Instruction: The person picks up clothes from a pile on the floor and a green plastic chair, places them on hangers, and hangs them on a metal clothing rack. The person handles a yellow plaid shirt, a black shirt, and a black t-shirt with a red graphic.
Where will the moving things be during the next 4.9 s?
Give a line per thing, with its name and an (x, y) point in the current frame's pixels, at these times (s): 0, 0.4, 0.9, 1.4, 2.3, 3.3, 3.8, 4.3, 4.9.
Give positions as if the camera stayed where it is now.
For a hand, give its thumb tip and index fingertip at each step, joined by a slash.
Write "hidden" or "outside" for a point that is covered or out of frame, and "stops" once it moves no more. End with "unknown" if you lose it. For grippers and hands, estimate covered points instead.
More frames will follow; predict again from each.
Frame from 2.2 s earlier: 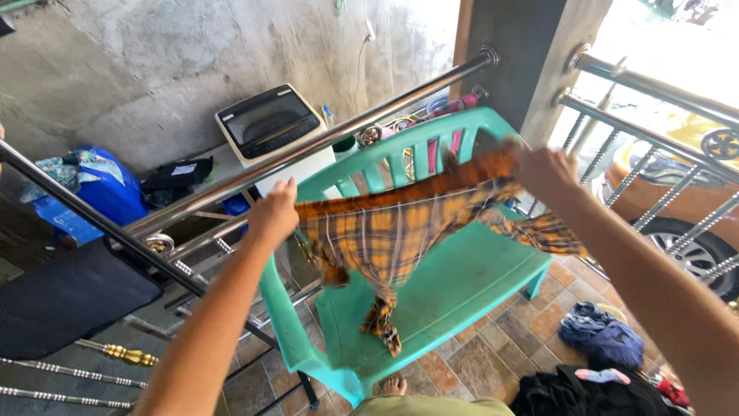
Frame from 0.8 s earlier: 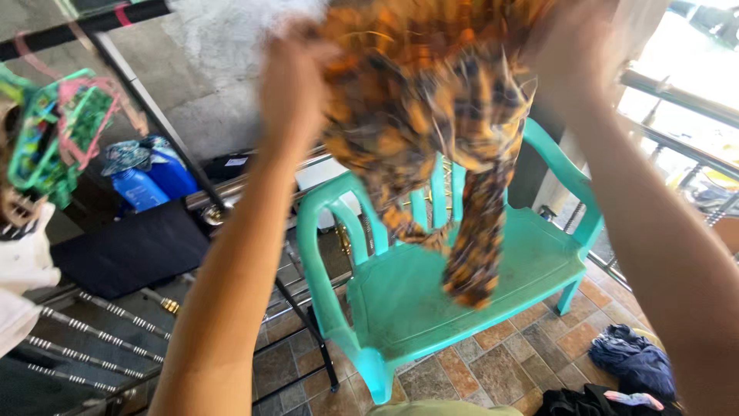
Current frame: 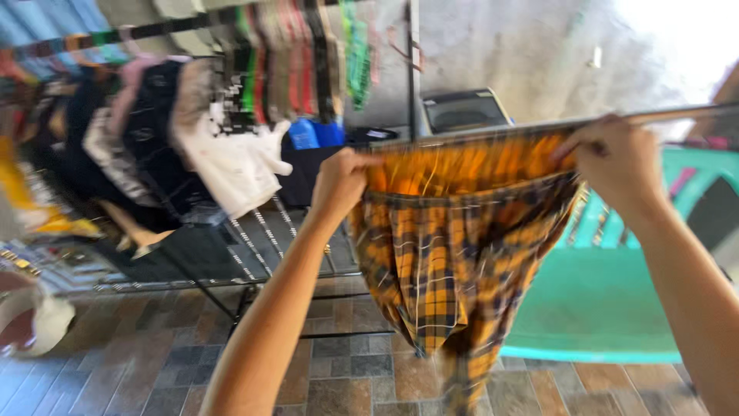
yellow plaid shirt: (456, 237) (392, 264) (350, 236) (310, 238) (294, 242) (399, 322) (458, 350) (482, 361) (418, 300)
beige plastic hanger: hidden hidden hidden hidden (392, 212) (411, 264) (453, 287) (475, 261) (416, 190)
left hand: (360, 175)/(378, 160) (284, 210)/(293, 189) (298, 178)/(302, 154) (297, 167)/(310, 146) (306, 185)/(320, 160) (332, 218)/(346, 205) (403, 278)/(420, 271) (435, 258)/(426, 259) (366, 204)/(362, 205)
right hand: (582, 158)/(558, 151) (449, 183)/(431, 183) (377, 111)/(373, 106) (369, 61)/(374, 66) (395, 205)/(400, 209) (445, 286)/(439, 299) (445, 294)/(475, 308) (508, 248)/(515, 267) (604, 249)/(595, 238)

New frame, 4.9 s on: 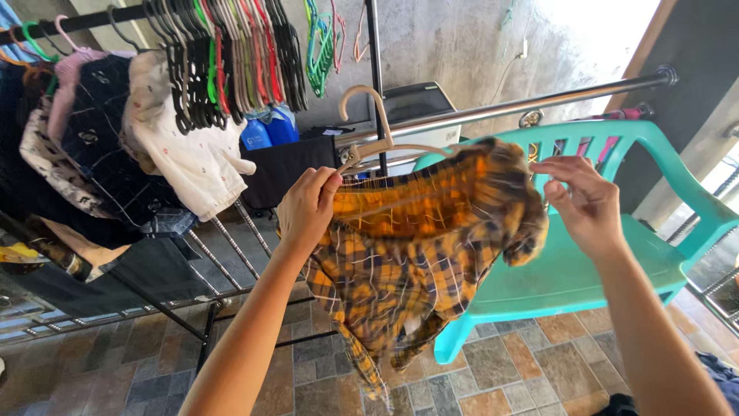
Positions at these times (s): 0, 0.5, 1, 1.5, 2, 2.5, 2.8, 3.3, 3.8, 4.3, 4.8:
yellow plaid shirt: (404, 254) (399, 250) (387, 274) (388, 274) (448, 258) (332, 251) (226, 238) (95, 205) (79, 169) (157, 171) (56, 92)
beige plastic hanger: (387, 154) (391, 171) (371, 183) (388, 174) (464, 171) (324, 187) (250, 174) (153, 108) (136, 48) (150, 39) hidden
white patterned shirt: (191, 150) (191, 150) (191, 150) (191, 150) (191, 150) (191, 150) (192, 137) (181, 89) (142, 118) (73, 62) outside
left hand: (342, 174)/(338, 177) (341, 175)/(334, 178) (325, 188)/(320, 192) (346, 205)/(334, 198) (431, 354)/(423, 328) (268, 190)/(270, 182) (152, 116)/(139, 94) (121, 92)/(124, 77) (93, 112)/(94, 82) (89, 115)/(76, 75) (170, 90)/(165, 54)
right hand: (550, 179)/(541, 172) (497, 179)/(486, 166) (432, 181)/(421, 174) (390, 172)/(397, 193) (451, 171)/(454, 184) (337, 204)/(325, 205) (258, 192)/(251, 195) (157, 129)/(157, 133) (133, 52)/(140, 64) (147, 40)/(151, 51) (213, 96)/(212, 56)

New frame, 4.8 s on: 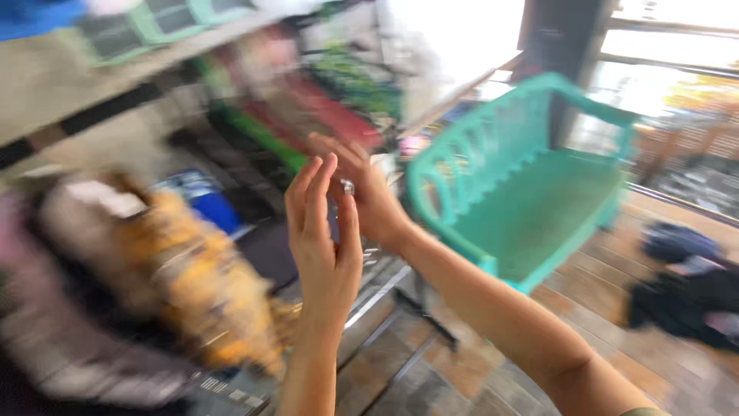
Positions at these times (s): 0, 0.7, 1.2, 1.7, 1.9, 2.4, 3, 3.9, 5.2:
black shirt: hidden hidden hidden hidden hidden hidden hidden (661, 117) (487, 235)
bundle of black clothes: (681, 306) (681, 306) (681, 306) (681, 306) (681, 306) (681, 306) (671, 288) (710, 141) (509, 224)
left hand: (351, 198)/(334, 158) (619, 211)/(601, 203) (663, 199)/(642, 200) (691, 226)/(673, 231) (690, 253)/(671, 260) (648, 305)/(621, 316) (663, 291)/(664, 294) (673, 136)/(661, 143) (507, 279)/(501, 281)
right hand: (328, 189)/(317, 144) (670, 215)/(664, 197) outside outside outside/(729, 229) (687, 292)/(699, 278) (685, 292)/(677, 286) (705, 130)/(691, 122) (510, 225)/(503, 221)

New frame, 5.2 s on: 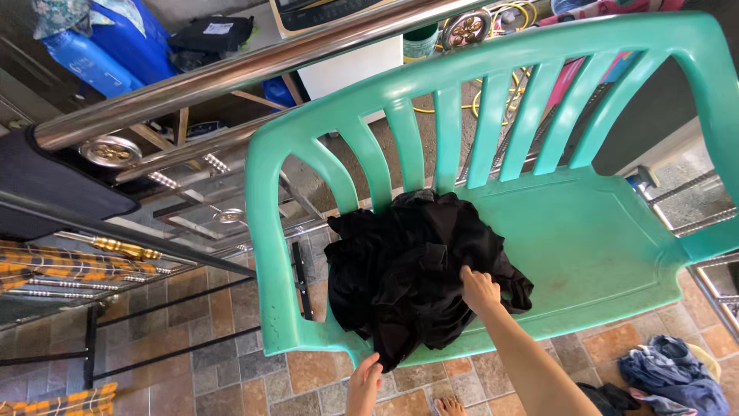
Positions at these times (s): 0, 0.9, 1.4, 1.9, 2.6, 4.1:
black shirt: (421, 272) (474, 162) (381, 334) (397, 279) (414, 339) (511, 309)
left hand: (380, 360)/(379, 350) (384, 215)/(362, 193) (359, 248)/(346, 143) (395, 370)/(240, 266) (364, 255)/(383, 250) (456, 328)/(439, 311)
right hand: (466, 281)/(462, 266) outside (450, 296)/(450, 230) (489, 155)/(443, 180) (426, 405)/(437, 340) (604, 189)/(571, 213)

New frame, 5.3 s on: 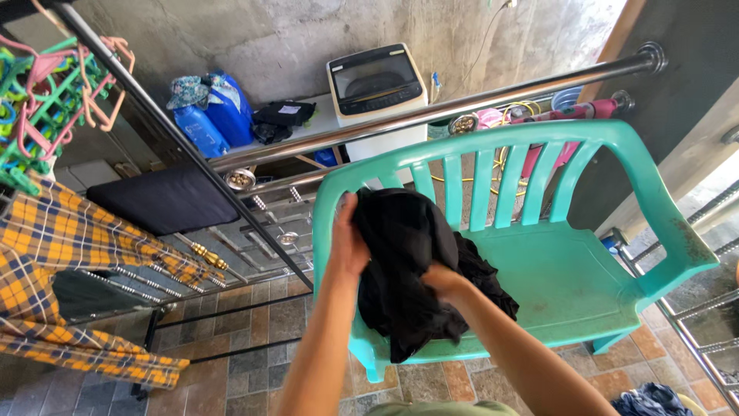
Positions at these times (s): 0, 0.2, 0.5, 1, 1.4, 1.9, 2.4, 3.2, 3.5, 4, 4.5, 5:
black shirt: (404, 248) (421, 269) (429, 246) (407, 264) (447, 223) (462, 222) (413, 257) (451, 241) (406, 255) (405, 261) (399, 257) (430, 249)
left hand: (349, 198)/(379, 199) (402, 258)/(407, 249) (399, 249)/(399, 248) (354, 198)/(357, 201) (446, 247)/(428, 223) (402, 208)/(406, 199) (389, 193)/(393, 181) (402, 194)/(406, 194) (397, 187)/(395, 159) (367, 201)/(370, 166) (374, 187)/(368, 191) (380, 184)/(380, 181)
right hand: (410, 271)/(402, 258) (420, 233)/(416, 229) (455, 205)/(449, 211) (469, 190)/(457, 190) (451, 154)/(442, 160) (586, 95)/(574, 95) (454, 203)/(449, 196) (466, 172)/(473, 149) (422, 224)/(432, 206) (438, 204)/(431, 200) (429, 197)/(406, 206) (480, 185)/(475, 182)

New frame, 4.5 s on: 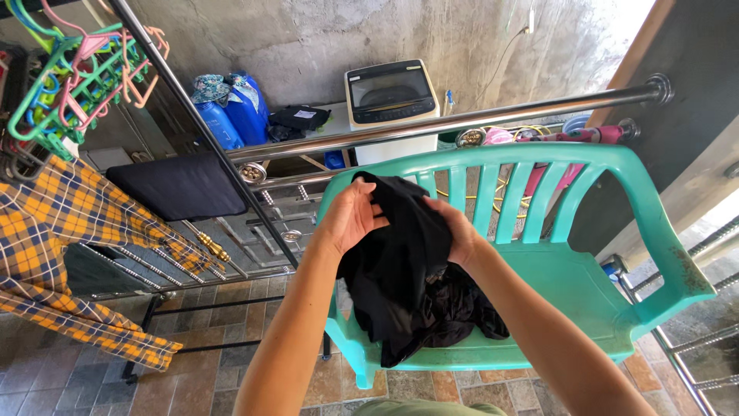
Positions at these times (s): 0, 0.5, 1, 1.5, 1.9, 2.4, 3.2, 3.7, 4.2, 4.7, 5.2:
black shirt: (393, 254) (424, 251) (417, 249) (350, 270) (283, 261) (210, 260) (200, 257) (179, 265) (161, 261) (102, 269) (119, 280)
pink plastic hanger: (95, 79) (95, 79) (95, 79) (95, 79) (95, 79) (108, 54) outside outside outside stops
green and blue clip hangers: (63, 92) (63, 92) (63, 92) (63, 92) (63, 92) (63, 92) outside outside outside stops
lime green hanger: hidden hidden hidden hidden hidden (121, 58) (23, 91) (42, 95) (46, 95) (105, 51) (82, 55)
left hand: (373, 185)/(368, 188) (380, 184)/(381, 182) (402, 198)/(395, 198) (255, 231)/(261, 214) (240, 214)/(232, 188) (213, 207)/(213, 197) (187, 214)/(196, 209) (179, 218)/(183, 216) (120, 206)/(120, 194) (89, 201)/(85, 189) (90, 209)/(87, 196)
right hand: (426, 201)/(404, 208) (476, 195)/(472, 191) (437, 157)/(423, 141) (388, 174)/(368, 159) (232, 89)/(232, 83) (139, 27)/(154, 14) (31, 68)/(21, 33) (33, 62)/(19, 38) outside/(5, 69) (85, 63)/(73, 26) (31, 36)/(58, 31)

